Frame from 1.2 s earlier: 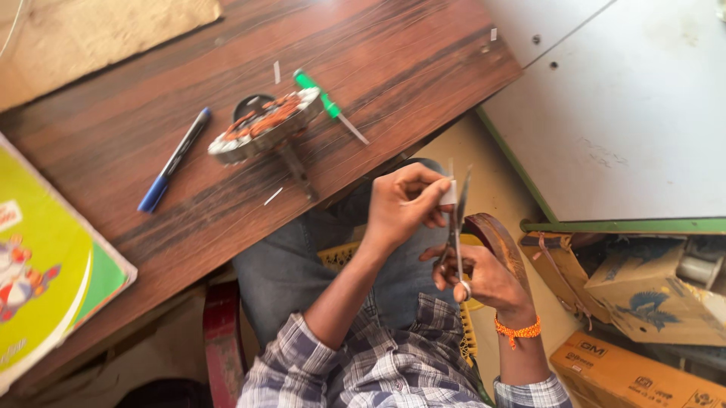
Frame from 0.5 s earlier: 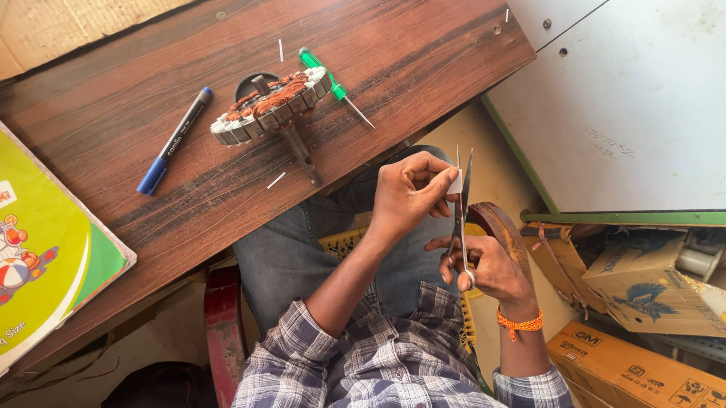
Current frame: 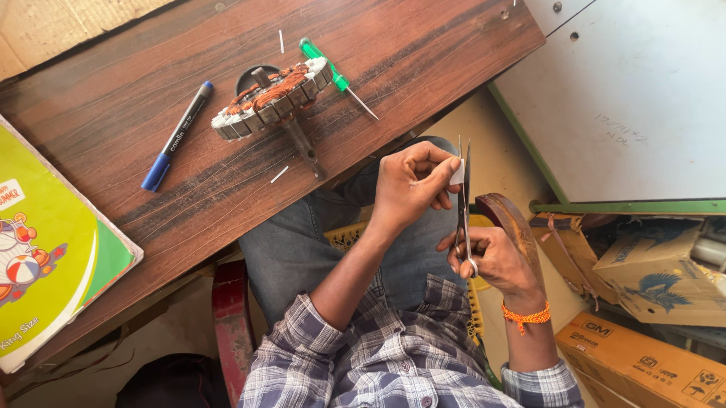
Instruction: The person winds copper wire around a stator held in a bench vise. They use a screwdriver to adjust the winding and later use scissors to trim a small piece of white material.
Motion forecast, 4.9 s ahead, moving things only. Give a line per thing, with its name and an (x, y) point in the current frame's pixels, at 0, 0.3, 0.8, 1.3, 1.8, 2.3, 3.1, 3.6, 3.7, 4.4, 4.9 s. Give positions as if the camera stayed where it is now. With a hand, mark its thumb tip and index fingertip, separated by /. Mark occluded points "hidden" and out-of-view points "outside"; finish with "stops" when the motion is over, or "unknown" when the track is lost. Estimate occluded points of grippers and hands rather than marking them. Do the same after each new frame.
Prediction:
metal scissors: (464, 207) (460, 207) (574, 181) (552, 195) (551, 216) (545, 185) (454, 216) (454, 208) stops
small white paper piece: (457, 172) (454, 172) (466, 173) (466, 177) (466, 181) (467, 185) (447, 176) (445, 174) stops
left hand: (454, 160)/(455, 165) (451, 159)/(452, 164) (458, 175)/(478, 144) (479, 205)/(486, 177) (479, 221)/(480, 212) (461, 187)/(467, 174) (442, 167)/(443, 164) (441, 165)/(442, 159) stops
right hand: (458, 274)/(444, 252) (454, 276)/(446, 255) (504, 217)/(498, 178) (478, 207)/(492, 196) (475, 212)/(487, 205) (468, 203)/(475, 191) (450, 282)/(431, 244) (449, 279)/(435, 243) (449, 277)/(436, 242) (453, 276)/(440, 241) (456, 265)/(445, 245)

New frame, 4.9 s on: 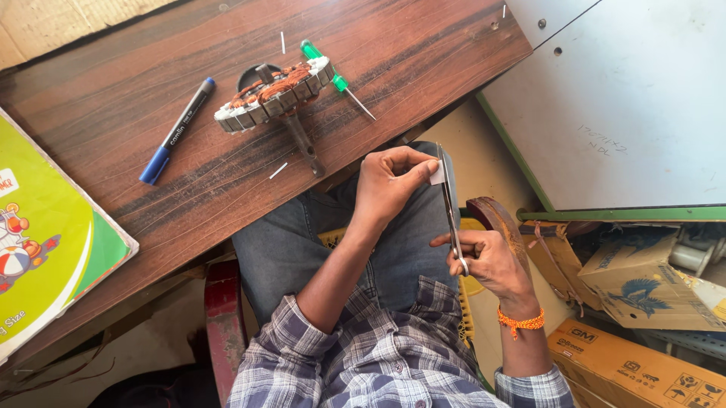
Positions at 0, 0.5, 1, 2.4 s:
metal scissors: (449, 207) (450, 209) (536, 172) (443, 212)
right hand: (448, 267)/(437, 248) (453, 265)/(447, 262) (479, 221)/(472, 193) (435, 276)/(427, 241)

